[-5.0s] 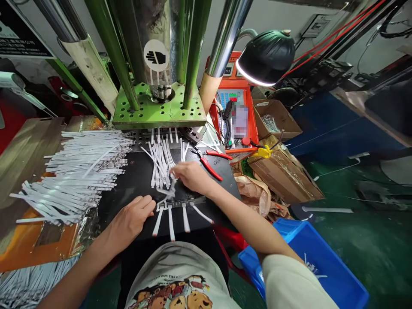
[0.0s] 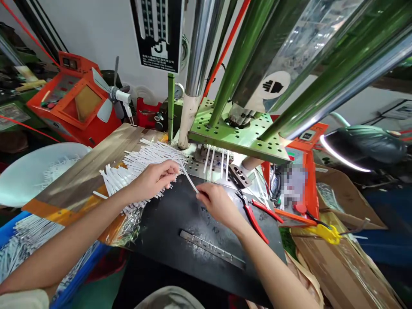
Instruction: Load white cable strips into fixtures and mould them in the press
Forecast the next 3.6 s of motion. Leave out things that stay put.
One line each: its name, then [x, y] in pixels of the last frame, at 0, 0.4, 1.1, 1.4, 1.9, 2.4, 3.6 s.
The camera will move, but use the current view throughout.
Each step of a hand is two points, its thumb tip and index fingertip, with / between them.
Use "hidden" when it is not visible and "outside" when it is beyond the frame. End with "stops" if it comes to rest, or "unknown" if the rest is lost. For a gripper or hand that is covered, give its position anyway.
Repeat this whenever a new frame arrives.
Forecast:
flat white cable strip: [191, 180] [262, 268] [235, 288] [235, 290] [236, 293] [238, 280] [233, 282]
flat white cable strip: [169, 173] [170, 254] [179, 295] [185, 280] [208, 275] [221, 267] [213, 264]
left hand: [174, 176]/[177, 175] [193, 234]/[200, 234] [206, 254]/[210, 255] [208, 251]/[210, 253] [208, 245]/[208, 252] [174, 193]/[176, 193] [198, 242]/[202, 245]
right hand: [199, 193]/[197, 197] [229, 257]/[224, 254] [224, 255]/[217, 256] [225, 256]/[218, 256] [224, 256]/[218, 256] [193, 182]/[190, 183] [234, 262]/[224, 258]

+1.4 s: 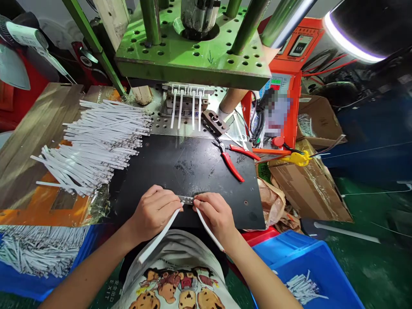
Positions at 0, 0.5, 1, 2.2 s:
flat white cable strip: [209, 229] [209, 231] [211, 220] [207, 223]
flat white cable strip: [160, 235] [183, 224] [196, 214] [189, 214]
left hand: [180, 206]/[182, 208] [179, 201]/[181, 207] [136, 161]/[142, 160] [170, 201]/[174, 203]
right hand: [199, 205]/[192, 207] [198, 205]/[192, 207] [157, 143]/[155, 144] [208, 207]/[198, 207]

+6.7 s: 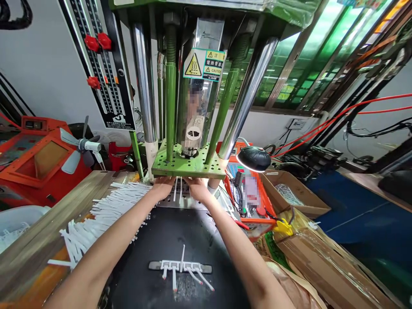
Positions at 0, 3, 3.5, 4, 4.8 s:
slotted metal fixture bar: [180, 267] hidden [197, 268] [183, 276] [173, 281]
branched plastic runner: [182, 262] [231, 231] hidden hidden hidden
four moulded white cables: [185, 278] hidden hidden [193, 290] [186, 232]
right hand: [191, 186]/[181, 181] [251, 240]/[242, 232] [262, 284]/[256, 276] [187, 294]/[185, 297] [163, 210]/[160, 210]

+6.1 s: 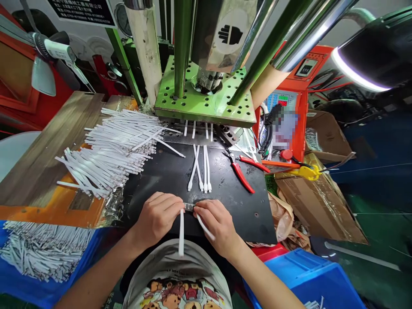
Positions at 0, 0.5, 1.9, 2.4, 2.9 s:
slotted metal fixture bar: hidden hidden [203, 102] [203, 108] [204, 113]
flat white cable strip: hidden hidden [208, 121] [208, 121] [209, 139]
flat white cable strip: hidden hidden [196, 120] [196, 120] [194, 137]
flat white cable strip: hidden hidden [188, 119] [188, 119] [184, 136]
flat white cable strip: hidden hidden [215, 121] [215, 121] [216, 140]
flat white cable strip: [205, 227] [205, 229] [198, 227] [199, 221] [199, 221]
flat white cable strip: [182, 233] [187, 228] [179, 229] [182, 219] [182, 219]
flat white cable strip: hidden hidden [158, 235] [169, 216] [169, 216]
left hand: [180, 208]/[185, 210] [179, 153]/[180, 156] [174, 210]/[176, 211] [183, 105]/[191, 99] [181, 115]/[187, 110]
right hand: [198, 213]/[191, 212] [187, 143]/[186, 144] [209, 217]/[201, 217] unknown

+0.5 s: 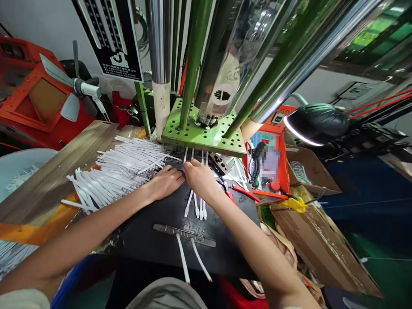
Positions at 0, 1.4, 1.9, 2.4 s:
flat white cable strip: hidden [206, 154] [206, 154] [206, 169]
flat white cable strip: hidden [196, 152] [196, 152] [194, 166]
flat white cable strip: hidden [189, 151] [189, 151] [185, 164]
flat white cable strip: hidden [211, 155] [211, 155] [212, 170]
flat white cable strip: [201, 260] [194, 257] [195, 250] [195, 250]
flat white cable strip: [183, 258] [175, 258] [178, 246] [178, 246]
flat white cable strip: hidden [152, 265] [164, 244] [164, 244]
left hand: [179, 179]/[180, 181] [172, 235]/[174, 236] [186, 138]/[192, 134] [184, 146]/[188, 142]
right hand: [187, 170]/[186, 171] [205, 245]/[197, 244] unknown

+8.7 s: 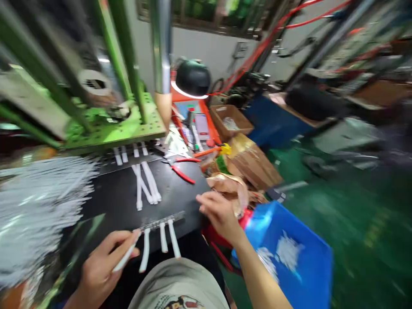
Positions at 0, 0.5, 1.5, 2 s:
slotted metal fixture bar: [158, 223] [137, 234] [137, 234] [129, 233]
four moulded white cables: [145, 185] [131, 192] [128, 189] [128, 189]
flat white cable strip: hidden hidden [81, 204] [79, 271]
left hand: [127, 251]/[137, 235] [138, 198]/[133, 213] [77, 205]/[87, 210] [109, 240]/[113, 236]
right hand: [198, 204]/[191, 197] [154, 184]/[168, 192] [95, 169]/[96, 173] [150, 220]/[158, 221]

